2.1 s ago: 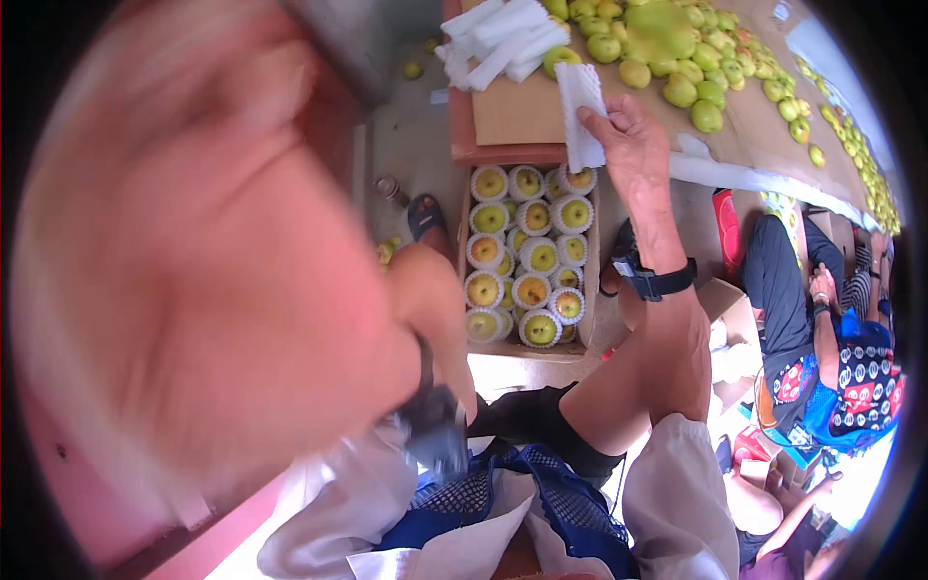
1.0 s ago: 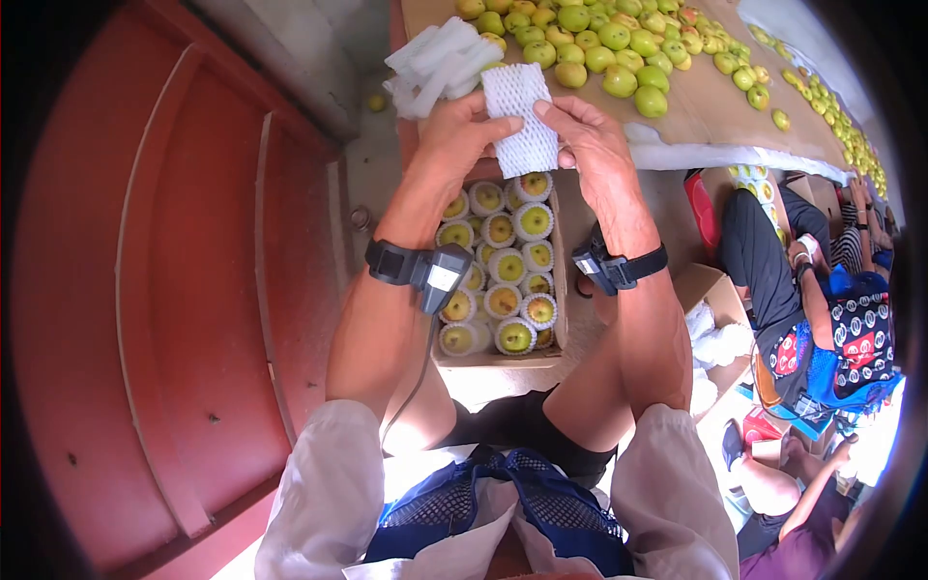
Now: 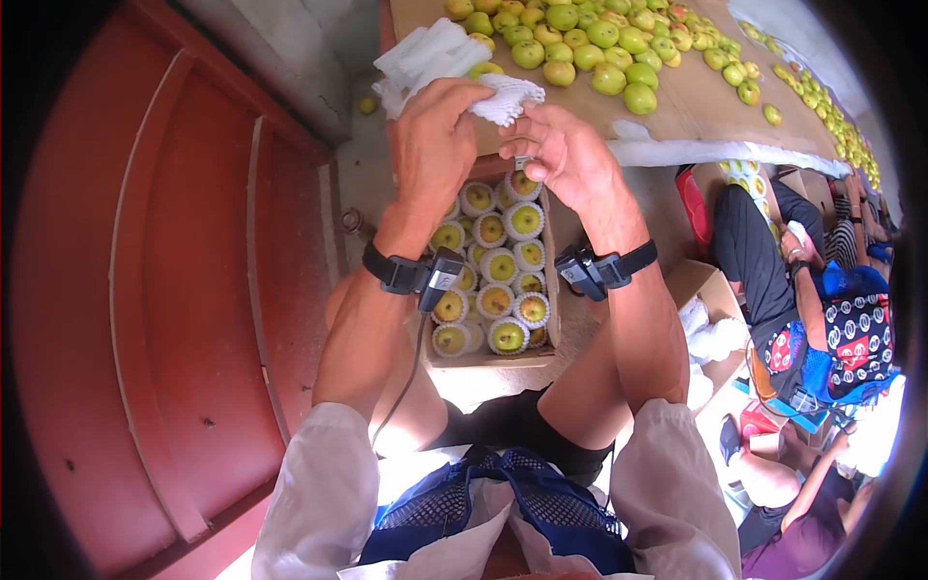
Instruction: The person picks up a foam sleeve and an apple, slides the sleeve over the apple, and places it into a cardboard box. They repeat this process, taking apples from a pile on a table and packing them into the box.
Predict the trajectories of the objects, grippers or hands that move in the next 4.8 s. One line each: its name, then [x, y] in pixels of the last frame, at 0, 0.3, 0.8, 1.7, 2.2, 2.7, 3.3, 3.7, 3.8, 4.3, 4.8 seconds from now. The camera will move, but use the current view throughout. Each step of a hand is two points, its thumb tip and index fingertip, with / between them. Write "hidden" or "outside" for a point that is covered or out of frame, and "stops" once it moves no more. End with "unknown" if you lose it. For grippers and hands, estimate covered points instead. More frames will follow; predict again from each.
white foam net sleeve: [505, 100] [521, 113] [527, 98] [504, 121] [517, 103] [532, 109] [525, 119] [517, 120] [518, 119] [529, 107] [511, 108]
left hand: [462, 113]/[484, 92] [472, 120]/[502, 94] [514, 124]/[513, 87] [474, 102]/[483, 88] [491, 108]/[502, 93] [498, 109]/[510, 99] [494, 103]/[511, 99] [496, 104]/[512, 102] [494, 102]/[509, 101] [507, 114]/[498, 96] [488, 115]/[491, 94]
right hand: [533, 103]/[512, 112] [532, 112]/[515, 104] [529, 113]/[533, 90] [527, 111]/[514, 118] [556, 96]/[534, 98] [568, 90]/[543, 88] [554, 97]/[529, 95] [536, 103]/[531, 111] [538, 102]/[532, 108] [547, 93]/[543, 99] [557, 79]/[547, 89]

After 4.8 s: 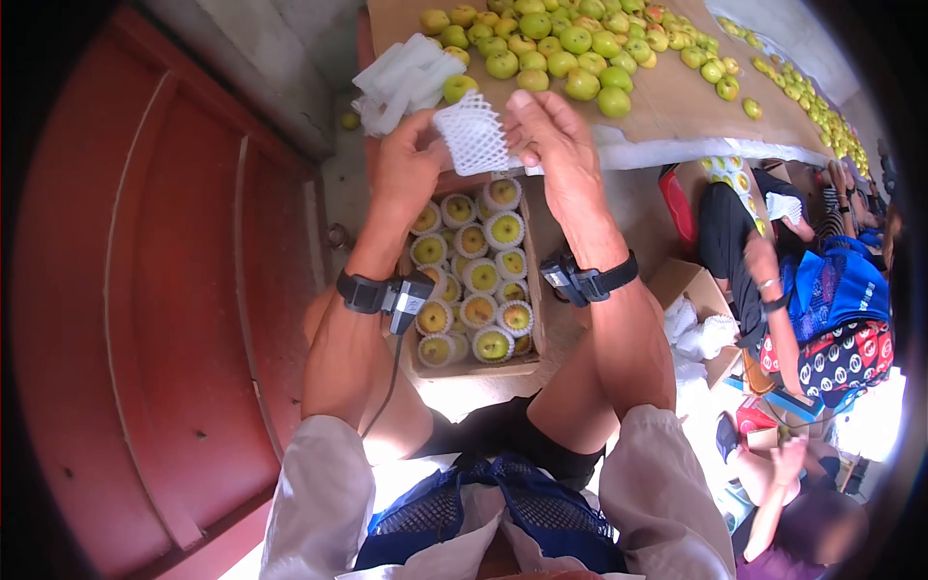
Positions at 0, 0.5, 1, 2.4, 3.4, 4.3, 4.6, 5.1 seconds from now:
white foam net sleeve: [473, 135] [437, 128] [435, 131] [496, 147] [426, 123] [399, 107] [413, 106] [462, 120]
yellow-green apple: [532, 80] [532, 80] [532, 80] [532, 80] [530, 82] [508, 132] [508, 133] [478, 139]
left hand: [452, 141]/[455, 118] [432, 127]/[430, 91] [431, 122]/[427, 94] [434, 123]/[468, 116] [379, 110]/[401, 95] [357, 101]/[377, 82] [373, 99]/[395, 81] [423, 116]/[446, 96]
right hand: [516, 105]/[507, 113] [483, 145]/[481, 122] [477, 160]/[483, 143] [529, 123]/[505, 109] [523, 87]/[550, 74] [499, 152]/[515, 114] [513, 143]/[532, 103] [496, 92]/[470, 103]

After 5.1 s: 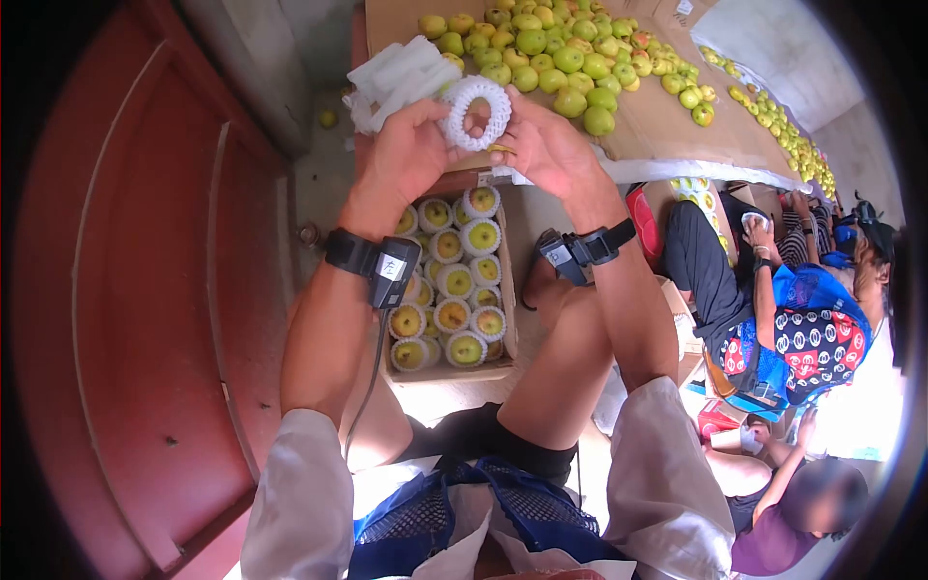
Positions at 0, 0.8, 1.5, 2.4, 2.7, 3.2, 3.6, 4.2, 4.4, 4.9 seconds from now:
white foam net sleeve: [476, 115] [506, 140] [500, 136] [499, 139] [501, 133] [505, 127] [504, 133] [512, 132] [511, 133] [525, 135]
yellow-green apple: [489, 133] [508, 140] [502, 133] [499, 134] [501, 129] [504, 122] [504, 125] [512, 123] [512, 124] [531, 127]
left hand: [441, 105]/[462, 91] [476, 122]/[500, 118] [481, 110]/[487, 114] [475, 118]/[475, 127] [478, 110]/[483, 118] [480, 108]/[482, 110] [465, 106]/[471, 100] [487, 91]/[494, 97] [501, 99]/[513, 112] [518, 107]/[533, 110]
right hand: [512, 92]/[484, 100] [533, 108]/[513, 108] [522, 118]/[517, 121] [514, 116]/[515, 124] [520, 108]/[516, 116] [523, 98]/[519, 105] [526, 92]/[515, 98] [534, 89]/[525, 91] [539, 90]/[529, 93] [566, 100]/[543, 95]

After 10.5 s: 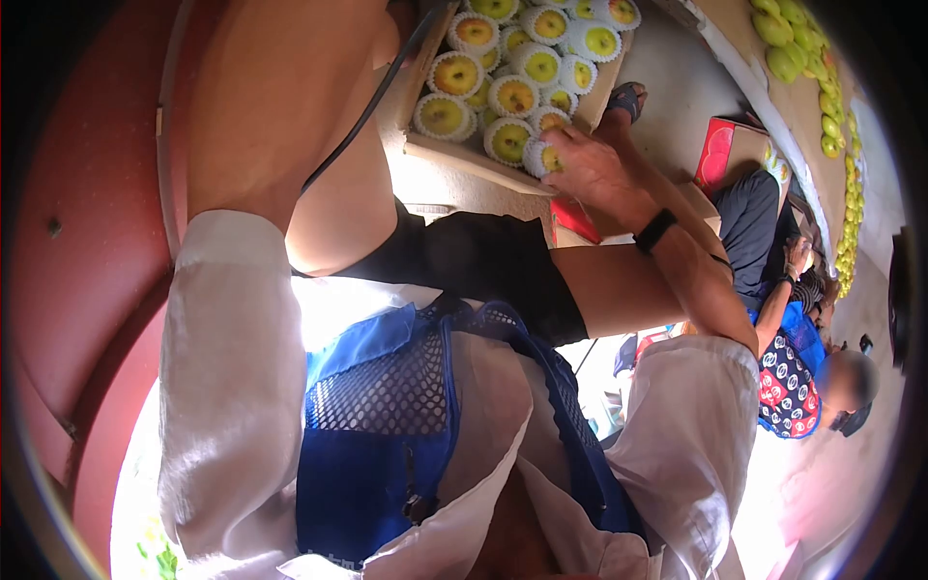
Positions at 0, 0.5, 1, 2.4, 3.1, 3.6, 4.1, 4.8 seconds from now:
white foam net sleeve: hidden hidden [550, 158] [608, 183] stops
yellow-green apple: hidden hidden [559, 158] [607, 183] stops
white foam net sleeve: hidden hidden hidden hidden [758, 7] [771, 33] [771, 25] outside

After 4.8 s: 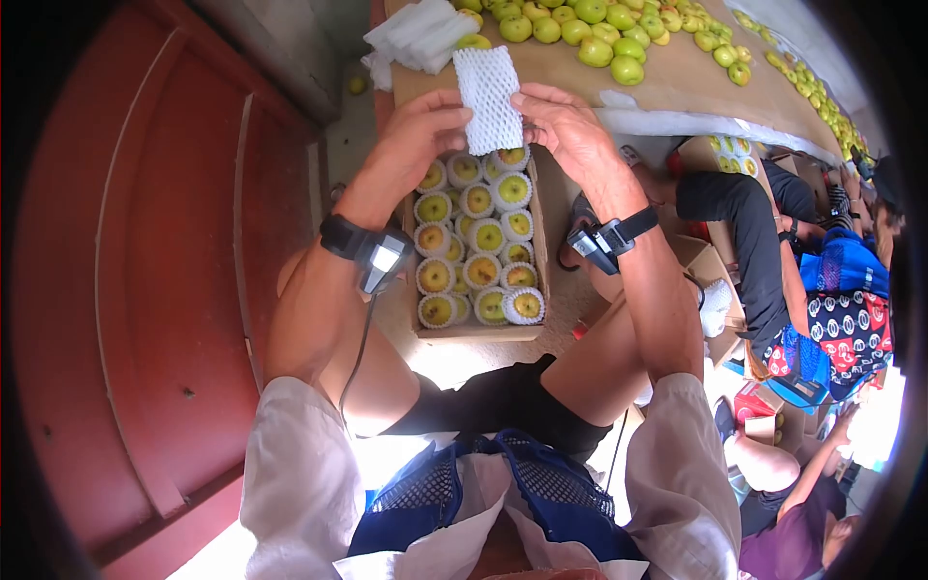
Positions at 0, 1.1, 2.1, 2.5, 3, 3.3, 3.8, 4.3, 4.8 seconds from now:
white foam net sleeve: [489, 99] [480, 92] [512, 93] [500, 86] [488, 100] [487, 95] [499, 88] stops
left hand: [468, 108]/[473, 103] [466, 100]/[464, 98] [499, 122]/[490, 77] [488, 102]/[486, 78] [458, 84]/[479, 81] [452, 77]/[481, 74] [475, 93]/[485, 82] [470, 85]/[492, 72] [469, 93]/[488, 71]
right hand: [516, 98]/[507, 94] [515, 90]/[509, 100] [515, 100]/[513, 82] [507, 106]/[509, 80] [508, 90]/[494, 94] [518, 82]/[499, 86] [543, 67]/[523, 73] [543, 66]/[519, 69] [542, 67]/[517, 63]

